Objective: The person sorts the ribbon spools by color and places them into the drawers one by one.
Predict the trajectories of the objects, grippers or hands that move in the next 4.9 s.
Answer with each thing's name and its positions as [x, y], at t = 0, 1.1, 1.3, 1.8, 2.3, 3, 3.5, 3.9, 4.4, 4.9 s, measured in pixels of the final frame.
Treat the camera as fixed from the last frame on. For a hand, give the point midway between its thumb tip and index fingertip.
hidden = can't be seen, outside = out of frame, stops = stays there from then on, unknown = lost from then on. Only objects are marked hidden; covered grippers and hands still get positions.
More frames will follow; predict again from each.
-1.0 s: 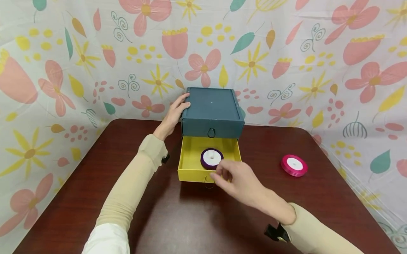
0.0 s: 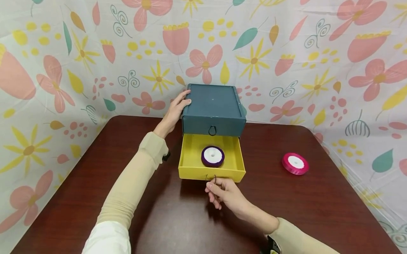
purple ribbon spool: [213, 156] [213, 147] [213, 145] [213, 140] [213, 137] hidden hidden hidden hidden hidden
yellow drawer with black loop handle: [212, 162] [212, 155] [212, 153] [212, 149] [212, 147] [211, 143] stops
right hand: [213, 189] [213, 176] [213, 173] [213, 164] [212, 158] [212, 151] [216, 162] [212, 159] [212, 162] [212, 163]

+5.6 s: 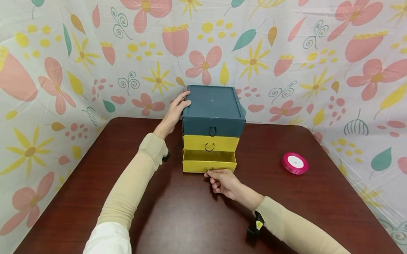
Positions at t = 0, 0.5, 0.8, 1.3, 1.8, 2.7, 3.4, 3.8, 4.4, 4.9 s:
pink ribbon spool: [295, 163] [295, 163] [295, 163] [295, 163] [295, 163] [295, 163] [293, 161] [290, 161] [281, 158] [270, 155]
yellow drawer with black loop handle: [209, 162] [210, 167] [210, 169] [210, 174] stops
right hand: [212, 174] [213, 183] [213, 189] [213, 198] [219, 206] [285, 143] [295, 158] [293, 158] [283, 154] [273, 152]

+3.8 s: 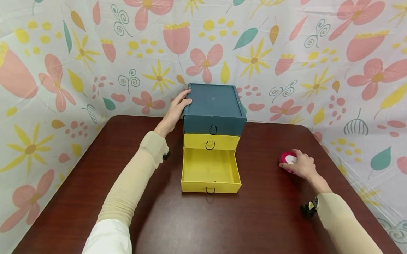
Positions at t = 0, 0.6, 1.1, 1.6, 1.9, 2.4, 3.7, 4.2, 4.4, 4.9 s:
pink ribbon spool: [291, 160] [282, 157] [271, 154] [257, 155] [246, 157] [227, 160] [213, 169] stops
right hand: [293, 158] [284, 153] [274, 151] [259, 154] [248, 156] [228, 161] [218, 163] [221, 199] [214, 199] [213, 201]

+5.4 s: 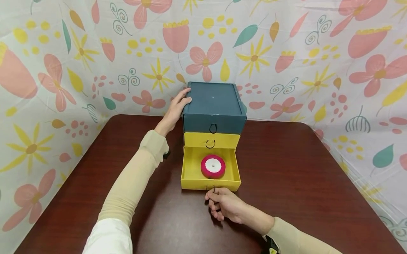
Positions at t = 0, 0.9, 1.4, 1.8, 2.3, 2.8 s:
pink ribbon spool: [213, 167] [213, 161] [213, 156] [213, 153] [212, 151] [212, 150]
yellow drawer with black loop handle: [211, 171] [212, 168] [211, 166] [210, 163] [211, 160] [210, 157]
right hand: [214, 197] [215, 188] [213, 181] [212, 176] [212, 171] [212, 166]

